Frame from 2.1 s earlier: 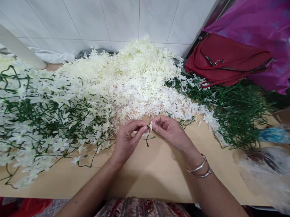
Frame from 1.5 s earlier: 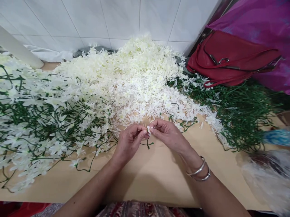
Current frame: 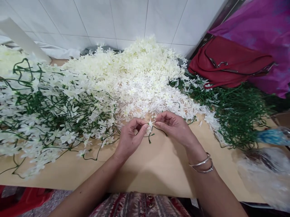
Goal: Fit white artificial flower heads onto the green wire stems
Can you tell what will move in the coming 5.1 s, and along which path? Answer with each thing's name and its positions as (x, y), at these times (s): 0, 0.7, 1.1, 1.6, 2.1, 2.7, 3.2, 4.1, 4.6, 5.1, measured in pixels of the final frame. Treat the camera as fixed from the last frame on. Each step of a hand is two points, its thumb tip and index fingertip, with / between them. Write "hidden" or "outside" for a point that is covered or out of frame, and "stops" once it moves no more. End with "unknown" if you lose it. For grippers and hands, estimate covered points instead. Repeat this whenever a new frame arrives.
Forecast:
green wire stem: (149, 136) (131, 151) (131, 151) (131, 151) (131, 151) (131, 151) (131, 151) (131, 151) (140, 151) (145, 145)
white artificial flower head: (150, 124) (147, 147) (147, 147) (147, 147) (147, 147) (147, 147) (147, 147) (147, 147) (147, 147) (159, 144)
white artificial flower head: hidden (155, 116) (152, 118) (154, 121) (150, 115) (144, 113) (151, 116) (155, 118) (165, 112) (154, 126)
left hand: (147, 126)/(147, 128) (148, 125)/(151, 121) (154, 120)/(154, 119) (152, 120)/(150, 114) (151, 115)/(147, 114) (146, 112)/(142, 111) (153, 114)/(150, 114) (153, 120)/(154, 117) (145, 160)/(146, 160) (149, 133)/(148, 133)
right hand: (154, 123)/(156, 121) (162, 117)/(160, 118) (156, 117)/(156, 120) (157, 119)/(157, 122) (154, 119)/(151, 119) (156, 117)/(154, 118) (155, 117)/(153, 117) (156, 118)/(157, 118) (164, 113)/(166, 113) (156, 124)/(155, 125)

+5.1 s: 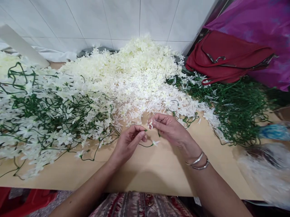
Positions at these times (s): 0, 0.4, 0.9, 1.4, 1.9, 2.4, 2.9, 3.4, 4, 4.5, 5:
green wire stem: (141, 143) (139, 143) (139, 144) (137, 136) (138, 140) (138, 142) (136, 139) (137, 140) (137, 141) (137, 141) (138, 145)
white artificial flower head: (155, 143) (154, 141) (153, 141) (150, 136) (150, 141) (150, 141) (148, 140) (150, 140) (150, 140) (150, 139) (152, 141)
white artificial flower head: (150, 125) (149, 129) (147, 129) (146, 126) (147, 128) (146, 128) (143, 126) (146, 128) (143, 129) (141, 128) (145, 127)
left hand: (146, 132)/(145, 132) (145, 131)/(144, 133) (144, 131)/(144, 134) (142, 126)/(141, 128) (143, 129)/(144, 131) (143, 129)/(144, 132) (142, 128)/(143, 131) (143, 130)/(144, 133) stops
right hand: (152, 122)/(151, 124) (147, 127)/(149, 127) (144, 129)/(147, 128) (146, 124)/(148, 126) (145, 126)/(147, 128) (145, 127)/(147, 129) (143, 126)/(145, 127) (146, 126)/(147, 131) (142, 127)/(145, 131) (141, 128)/(145, 130) (145, 129)/(146, 128)

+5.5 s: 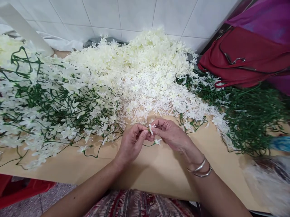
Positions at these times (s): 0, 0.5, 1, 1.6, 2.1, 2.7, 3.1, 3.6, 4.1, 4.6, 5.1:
green wire stem: hidden hidden hidden hidden hidden (167, 120) (171, 107) (168, 113) (161, 105) (152, 107) (153, 122)
white artificial flower head: hidden hidden hidden hidden hidden hidden hidden hidden hidden (179, 108) (171, 113)
left hand: (148, 130)/(148, 133) (149, 130)/(149, 133) (145, 133)/(144, 125) (143, 143)/(155, 134) (158, 138)/(165, 124) (163, 117)/(163, 100) (157, 108)/(158, 98) (163, 111)/(165, 110) (154, 104)/(152, 105) (152, 103)/(154, 98) (166, 115)/(167, 110)
right hand: (150, 129)/(151, 130) (151, 129)/(151, 126) (164, 117)/(158, 119) (161, 128)/(156, 125) (172, 124)/(170, 124) (168, 113)/(167, 115) (185, 105)/(182, 107) (175, 111)/(174, 111) (169, 114)/(169, 114) (179, 109)/(178, 108) (173, 113)/(173, 113)

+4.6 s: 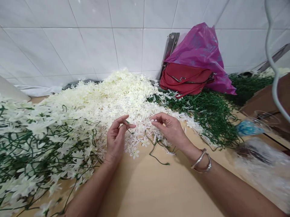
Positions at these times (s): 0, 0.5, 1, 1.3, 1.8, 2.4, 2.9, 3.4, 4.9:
green wire stem: (128, 127) (132, 141) (128, 140) (127, 140) (130, 141) (132, 144) (132, 145) (118, 144) (127, 184)
white artificial flower head: (153, 121) (145, 127) (137, 125) (135, 124) (142, 127) (144, 127) (145, 126) (139, 139) (133, 157)
left hand: (126, 123)/(128, 118) (142, 130)/(141, 125) (136, 126)/(136, 125) (135, 125)/(136, 125) (139, 128)/(141, 128) (142, 130)/(143, 127) (142, 128)/(143, 127) (119, 120)/(127, 117) (130, 159)/(134, 160)
right hand: (153, 122)/(151, 121) (147, 127)/(148, 127) (150, 126)/(149, 128) (150, 123)/(148, 125) (144, 130)/(147, 134) (143, 128)/(147, 133) (145, 126)/(147, 126) (138, 138)/(141, 138) (131, 157)/(135, 156)

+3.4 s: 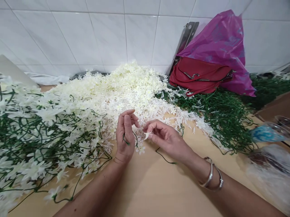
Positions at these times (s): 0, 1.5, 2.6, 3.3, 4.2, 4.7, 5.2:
green wire stem: (125, 138) (133, 178) (124, 181) (127, 184) (129, 185) stops
white artificial flower head: (147, 135) (141, 154) (134, 160) (133, 161) (133, 161) (132, 160) (134, 162)
left hand: (128, 114)/(135, 112) (138, 155)/(140, 156) (129, 158)/(129, 166) (130, 160)/(131, 164) (132, 162)/(134, 165) (132, 161)/(134, 164) (133, 162)/(135, 166)
right hand: (146, 133)/(149, 134) (139, 153)/(143, 151) (133, 159)/(137, 158) (132, 161)/(136, 159) (131, 159)/(136, 161) (131, 162)/(135, 161) (131, 164)/(137, 162)

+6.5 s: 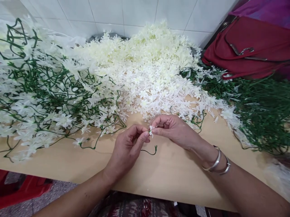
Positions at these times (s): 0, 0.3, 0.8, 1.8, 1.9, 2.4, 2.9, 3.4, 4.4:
green wire stem: (144, 150) (143, 152) (151, 152) (144, 151) stops
white artificial flower head: (151, 130) (149, 133) (162, 141) (163, 143) stops
white artificial flower head: hidden hidden (168, 105) (150, 128) (149, 128) (142, 126) (151, 109) (150, 109) (154, 107)
left hand: (148, 132)/(148, 136) (148, 134)/(148, 137) (154, 138)/(158, 138) (146, 130)/(147, 126) (145, 129)/(145, 128) (144, 125)/(138, 128) (153, 102)/(148, 105) (155, 107)/(148, 108) (152, 108)/(152, 109)
right hand: (149, 131)/(151, 131) (148, 133)/(152, 132) (168, 107)/(167, 105) (152, 126)/(150, 127) (152, 126)/(149, 124) (169, 106)/(167, 109) (173, 104)/(173, 102) (171, 106)/(173, 99) (165, 111)/(166, 111)

